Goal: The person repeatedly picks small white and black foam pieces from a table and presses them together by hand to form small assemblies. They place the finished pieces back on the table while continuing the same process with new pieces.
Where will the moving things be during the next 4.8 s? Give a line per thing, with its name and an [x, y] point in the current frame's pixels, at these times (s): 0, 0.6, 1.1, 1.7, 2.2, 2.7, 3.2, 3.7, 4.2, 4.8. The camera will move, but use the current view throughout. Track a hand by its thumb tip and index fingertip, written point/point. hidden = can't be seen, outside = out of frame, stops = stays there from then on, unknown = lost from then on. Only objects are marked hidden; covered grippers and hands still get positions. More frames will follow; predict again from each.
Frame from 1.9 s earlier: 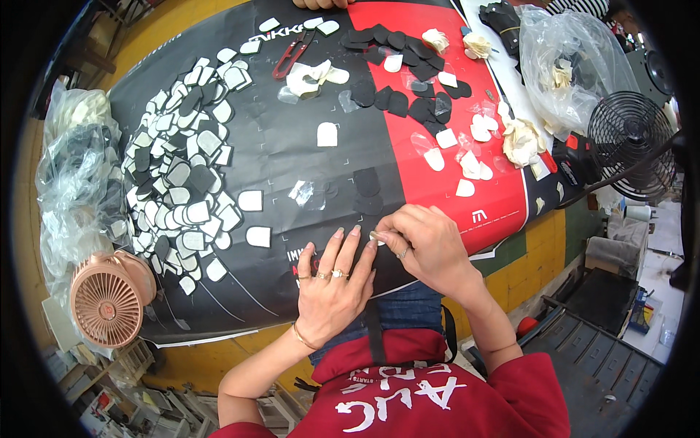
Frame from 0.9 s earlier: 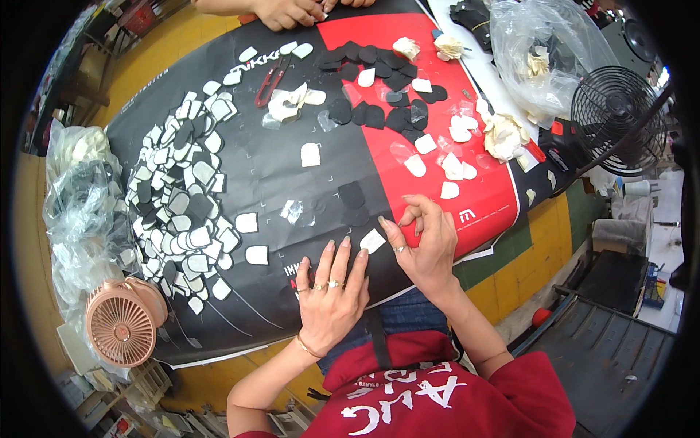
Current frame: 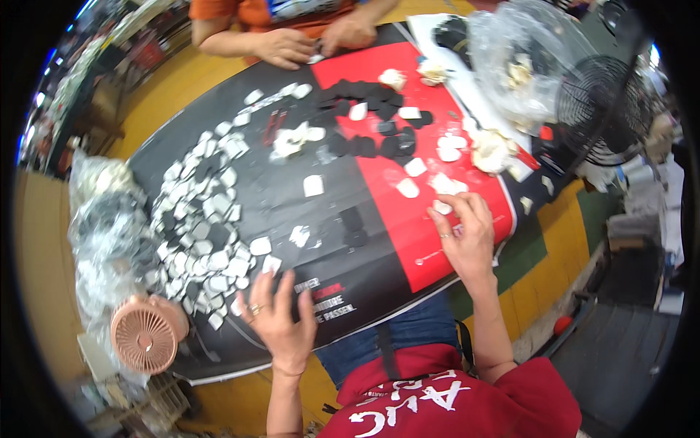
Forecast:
white-on-black foam piece: [271, 265] [317, 274] [350, 279] [348, 279] [349, 280] [364, 303] [363, 308] [368, 296] [350, 287] [350, 286]
left hand: [301, 295]/[286, 277] [316, 289]/[312, 276] [348, 292]/[345, 280] [349, 292]/[345, 273] [347, 292]/[345, 273] [344, 301]/[344, 284] [337, 269]/[331, 264] [369, 303]/[361, 295] [349, 310]/[346, 296] [353, 309]/[350, 293]
right hand: [432, 215]/[441, 200] [323, 274]/[321, 259] [359, 271]/[363, 258] [358, 271]/[363, 260] [359, 272]/[360, 264] [371, 297]/[374, 290] [371, 305]/[374, 296] [377, 294]/[381, 281] [360, 282]/[364, 278] [358, 281]/[362, 277]

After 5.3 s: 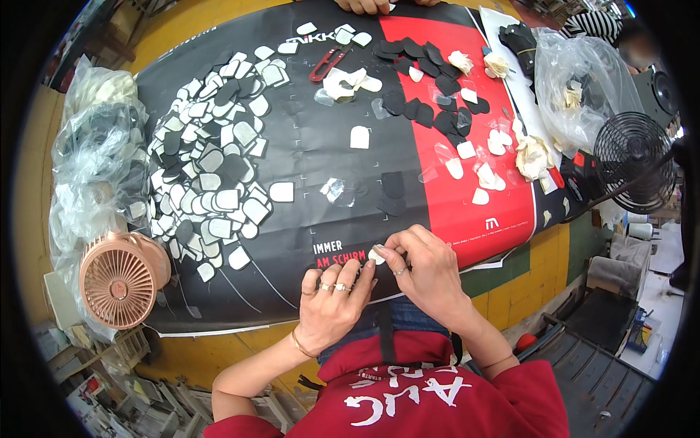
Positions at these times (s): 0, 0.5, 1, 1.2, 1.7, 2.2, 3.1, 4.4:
white-on-black foam piece: [376, 255] [376, 255] [373, 252] [297, 229] [267, 231] stops
white rounded foam piece: [480, 197] [480, 197] [480, 197] [480, 197] [462, 205] [438, 215] [441, 208] [420, 215]
left hand: [363, 283]/[370, 263] [363, 282]/[369, 263] [352, 280]/[356, 262] [303, 267]/[288, 246] [398, 253]/[399, 230] [422, 228]/[421, 218] [422, 224]/[427, 211] [400, 222]/[400, 217]
right hand: [382, 251]/[393, 250] [382, 250]/[392, 243] [395, 226]/[407, 207] [472, 200]/[481, 189] [465, 205]/[473, 201] [441, 221]/[453, 212] [439, 232]/[443, 218] [465, 212]/[490, 193]

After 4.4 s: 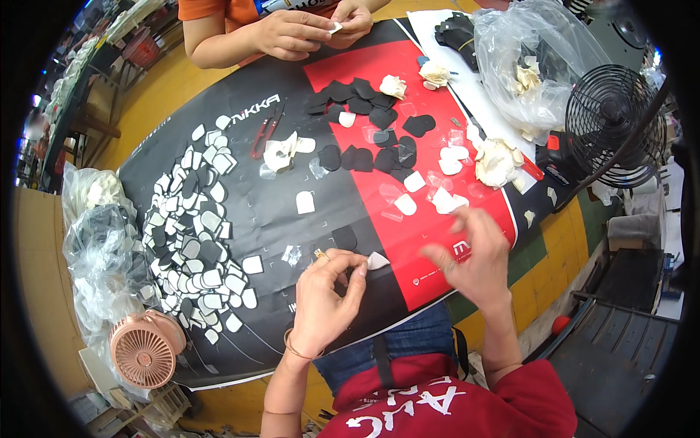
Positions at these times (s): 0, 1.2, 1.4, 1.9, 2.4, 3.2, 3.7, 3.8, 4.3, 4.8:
white rounded foam piece: [377, 261] [349, 270] [357, 278] [338, 302] [341, 299] [338, 301] [340, 299] [341, 296] [253, 305] [253, 305]
black rounded foam piece: hidden [343, 281] [333, 292] [346, 302] hidden hidden hidden hidden hidden hidden
black rounded foam piece: [345, 238] [342, 234] [361, 221] [361, 221] [361, 221] [361, 221] [361, 221] [361, 221] [361, 221] [352, 221]
left hand: [362, 270]/[362, 264] [350, 308]/[350, 295] [346, 319]/[338, 309] [360, 322]/[350, 303] [360, 323]/[350, 303] [359, 322]/[345, 302] [358, 323]/[346, 303] [358, 323]/[346, 303] [260, 318]/[250, 313] [351, 245]/[360, 222]
right hand: [424, 246]/[450, 218] [355, 269]/[358, 262] [366, 272]/[368, 268] [341, 293]/[348, 286] [341, 293]/[349, 285] [335, 300]/[346, 285] [332, 298]/[343, 274] [327, 292]/[339, 265] [401, 218]/[411, 211] [402, 238]/[387, 224]

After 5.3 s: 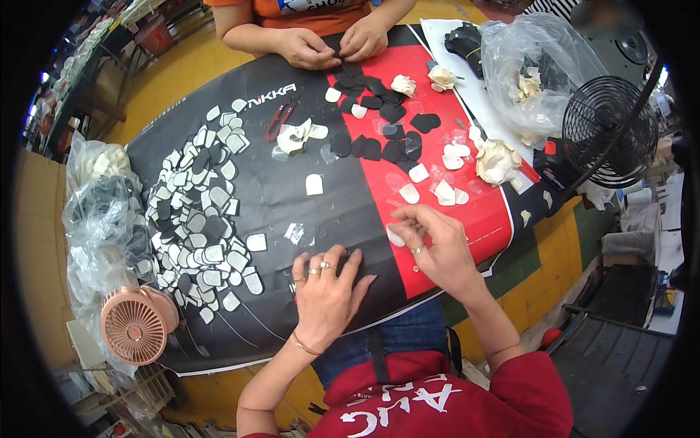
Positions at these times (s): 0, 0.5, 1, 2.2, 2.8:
white rounded foam piece: [395, 235] [370, 274] [358, 267] [357, 267] [323, 262]
black rounded foam piece: [349, 255] [350, 264] [352, 273] hidden hidden
left hand: [360, 280]/[360, 258] [371, 288]/[364, 280] [346, 286]/[347, 274] [345, 290]/[352, 275] [326, 294]/[314, 273]
right hand: [396, 233]/[395, 217] [375, 272]/[371, 246] [365, 263]/[365, 255] [361, 261]/[371, 259] [389, 196]/[397, 175]

